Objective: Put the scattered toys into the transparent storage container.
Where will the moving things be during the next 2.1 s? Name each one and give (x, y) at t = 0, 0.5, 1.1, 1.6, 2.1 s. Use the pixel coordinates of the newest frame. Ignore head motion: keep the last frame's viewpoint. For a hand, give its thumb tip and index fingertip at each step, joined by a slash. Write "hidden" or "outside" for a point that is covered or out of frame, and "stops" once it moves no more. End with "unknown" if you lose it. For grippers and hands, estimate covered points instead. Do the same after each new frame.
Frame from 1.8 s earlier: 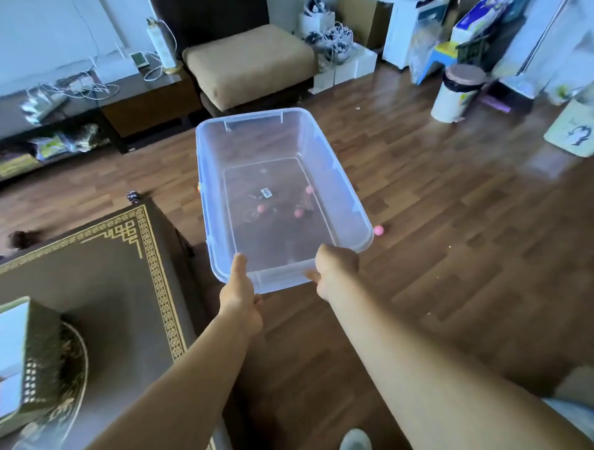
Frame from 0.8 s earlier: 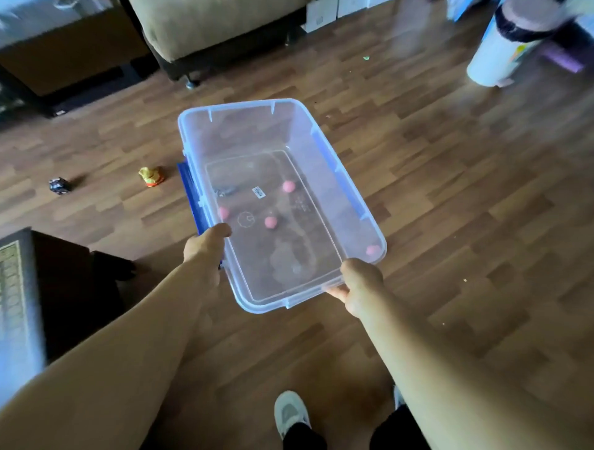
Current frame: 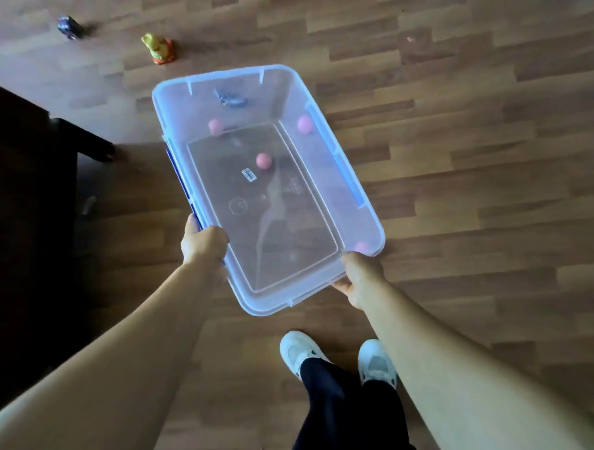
transparent storage container: (265, 186) (267, 212) (269, 237) (192, 194) (172, 169)
pink ball: (362, 249) (364, 249) (333, 220) (226, 210) (223, 165)
right hand: (345, 260)/(347, 250) (354, 247)/(368, 242) (331, 224)/(328, 209) (219, 206)/(201, 189) (208, 134)/(188, 128)

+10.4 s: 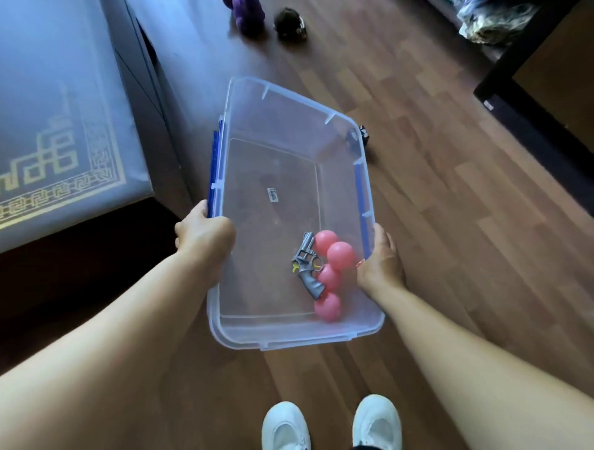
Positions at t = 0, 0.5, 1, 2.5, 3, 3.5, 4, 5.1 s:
transparent storage container: (291, 221) (292, 207) (299, 202) (285, 27) (273, 62) (275, 70) (286, 13) outside
pink ball: (328, 306) (316, 275) (322, 260) (340, 70) (308, 110) (304, 113) hidden outside
pink ball: (328, 277) (319, 254) (323, 241) hidden (304, 96) (302, 101) hidden hidden
pink ball: (326, 243) (319, 229) (322, 218) hidden (300, 76) (298, 82) (314, 15) outside
pink ball: (341, 255) (329, 238) (331, 225) hidden (309, 84) (305, 89) (329, 19) outside
gray toy revolver: (307, 264) (303, 243) (309, 232) (317, 62) (296, 93) (293, 97) hidden outside
golden lucky cat figurine: (370, 269) (369, 269) (368, 225) (285, 49) (279, 75) (279, 79) (289, 28) outside
black patterned puzzle cube: (360, 136) (360, 136) (360, 136) (360, 136) (355, 130) (349, 123) (302, 52) outside
left hand: (217, 235)/(231, 215) (242, 211)/(247, 193) (256, 203)/(260, 188) (237, 43)/(232, 31) (242, 80)/(242, 66) (240, 86)/(245, 66) (249, 33)/(252, 14) outside
right hand: (366, 259)/(378, 221) (366, 261)/(367, 243) (372, 218)/(374, 213) (293, 20)/(304, 4) (348, 108)/(345, 95) (350, 125)/(342, 119) (299, 51)/(292, 41) outside

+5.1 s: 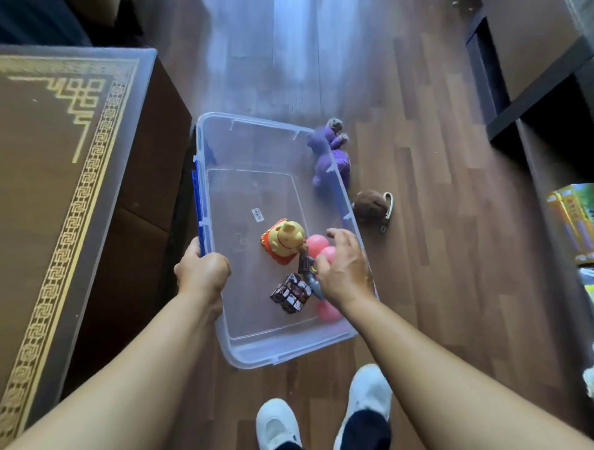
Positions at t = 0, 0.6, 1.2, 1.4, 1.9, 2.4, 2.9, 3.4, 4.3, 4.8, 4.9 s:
transparent storage container: (278, 237) (277, 184) (279, 182) (280, 180) (283, 181) (276, 184) (277, 184) (279, 184) (280, 175) (289, 147) (291, 145)
pink ball: (329, 310) (312, 233) (307, 226) (310, 224) (311, 224) (308, 223) (306, 222) (308, 221) (309, 216) (327, 195) (333, 196)
pink ball: hidden (310, 215) (307, 210) (309, 209) (310, 208) (307, 208) (305, 206) (307, 207) (308, 200) (325, 175) (331, 176)
pink ball: (316, 246) (303, 193) (302, 190) (306, 187) (305, 188) (303, 187) (300, 186) (301, 187) (302, 181) (318, 151) (324, 149)
pink ball: (329, 256) (313, 201) (309, 197) (312, 194) (312, 194) (310, 194) (307, 193) (308, 192) (310, 187) (327, 159) (333, 158)
gray toy revolver: (309, 272) (300, 211) (298, 205) (301, 203) (301, 204) (300, 207) (298, 205) (299, 205) (301, 199) (316, 177) (320, 177)
golden lucky cat figurine: (284, 239) (279, 188) (282, 184) (285, 182) (285, 182) (284, 179) (283, 177) (283, 177) (295, 154) (302, 138) (307, 134)
black patterned puzzle cube: (291, 293) (287, 222) (286, 212) (289, 211) (289, 211) (286, 211) (287, 212) (289, 212) (291, 209) (305, 187) (309, 188)
brown plush toy: (371, 207) (371, 207) (364, 202) (361, 201) (313, 147) (267, 190) (269, 191) (270, 193) (277, 186) (284, 164) (288, 163)
purple plush toy: (330, 158) (330, 158) (330, 158) (330, 158) (330, 158) (330, 158) (334, 149) (331, 119) (267, 141) (271, 115) (273, 109)
left hand: (221, 269)/(222, 237) (238, 204)/(238, 187) (239, 190)/(241, 176) (242, 186)/(240, 175) (244, 187)/(240, 178) (238, 189)/(237, 181) (234, 191)/(238, 181) (238, 193)/(240, 181) (244, 187)/(240, 170) (242, 170)/(246, 150) (241, 169)/(244, 150)
right hand: (321, 253)/(326, 233) (356, 200)/(361, 176) (354, 204)/(362, 186) (352, 206)/(360, 193) (309, 147)/(324, 131) (269, 161)/(276, 154) (324, 162)/(333, 147) (344, 139)/(339, 125) (289, 139)/(295, 130) (346, 151)/(345, 140) (353, 151)/(353, 137)

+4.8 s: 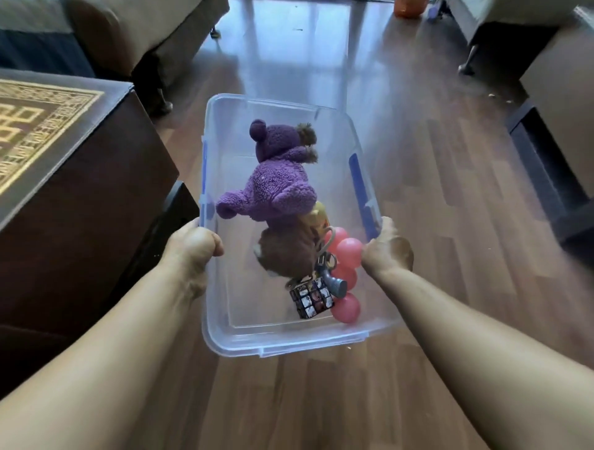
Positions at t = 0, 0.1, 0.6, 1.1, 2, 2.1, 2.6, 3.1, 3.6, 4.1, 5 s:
transparent storage container: (295, 227) (298, 227) (376, 269) hidden hidden hidden hidden hidden hidden hidden hidden
pink ball: (345, 308) (354, 318) outside hidden hidden hidden hidden hidden hidden hidden hidden
pink ball: (345, 276) (353, 283) outside hidden hidden hidden hidden hidden hidden hidden hidden
pink ball: (337, 238) (346, 241) (495, 346) hidden hidden hidden hidden hidden hidden hidden hidden
pink ball: (350, 252) (359, 256) (565, 425) hidden hidden hidden hidden hidden hidden hidden hidden
gray toy revolver: (330, 276) (337, 283) outside hidden hidden hidden hidden hidden hidden hidden hidden
golden lucky cat figurine: (316, 218) (323, 216) (449, 269) hidden hidden hidden hidden hidden hidden hidden hidden
black patterned puzzle cube: (312, 297) (317, 305) outside hidden hidden hidden hidden hidden hidden hidden hidden
brown plush toy: (286, 250) (290, 251) (344, 360) hidden hidden hidden hidden hidden hidden hidden hidden
purple plush toy: (277, 181) (280, 172) (366, 100) hidden hidden hidden hidden hidden hidden hidden hidden
left hand: (217, 255)/(229, 226) (212, 257)/(224, 226) (37, 355)/(127, 207) unknown
right hand: (378, 242)/(377, 226) (392, 246)/(391, 224) outside unknown

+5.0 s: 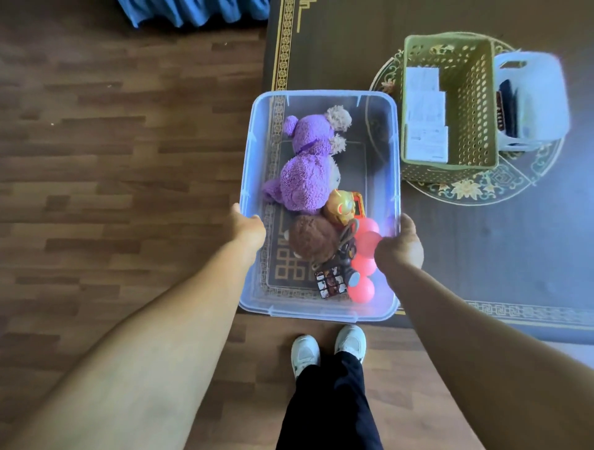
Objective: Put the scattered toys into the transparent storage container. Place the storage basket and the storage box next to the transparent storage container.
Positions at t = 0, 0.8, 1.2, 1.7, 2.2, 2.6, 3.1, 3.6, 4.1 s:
transparent storage container: (322, 204) (308, 207) stops
green perforated storage basket: (448, 107) (448, 107) (443, 105) (441, 187) (438, 235) (425, 236) stops
small white storage box with remotes: (529, 100) (529, 100) (529, 100) (529, 100) (529, 100) (529, 100) (529, 98) (544, 143) (530, 252)
left hand: (251, 216)/(237, 204) (468, 166)/(462, 148) (456, 166)/(453, 174) (464, 253)/(461, 264) (459, 313)/(458, 310) (541, 250)/(522, 239) (541, 139)/(532, 119) (550, 188)/(540, 190) (533, 307)/(527, 302)
right hand: (390, 236)/(400, 212) (511, 135)/(528, 130) (498, 140)/(485, 134) (499, 229)/(493, 225) (501, 290)/(486, 280) (524, 213)/(532, 198) (573, 108)/(565, 108) outside/(571, 154) (592, 283)/(563, 257)

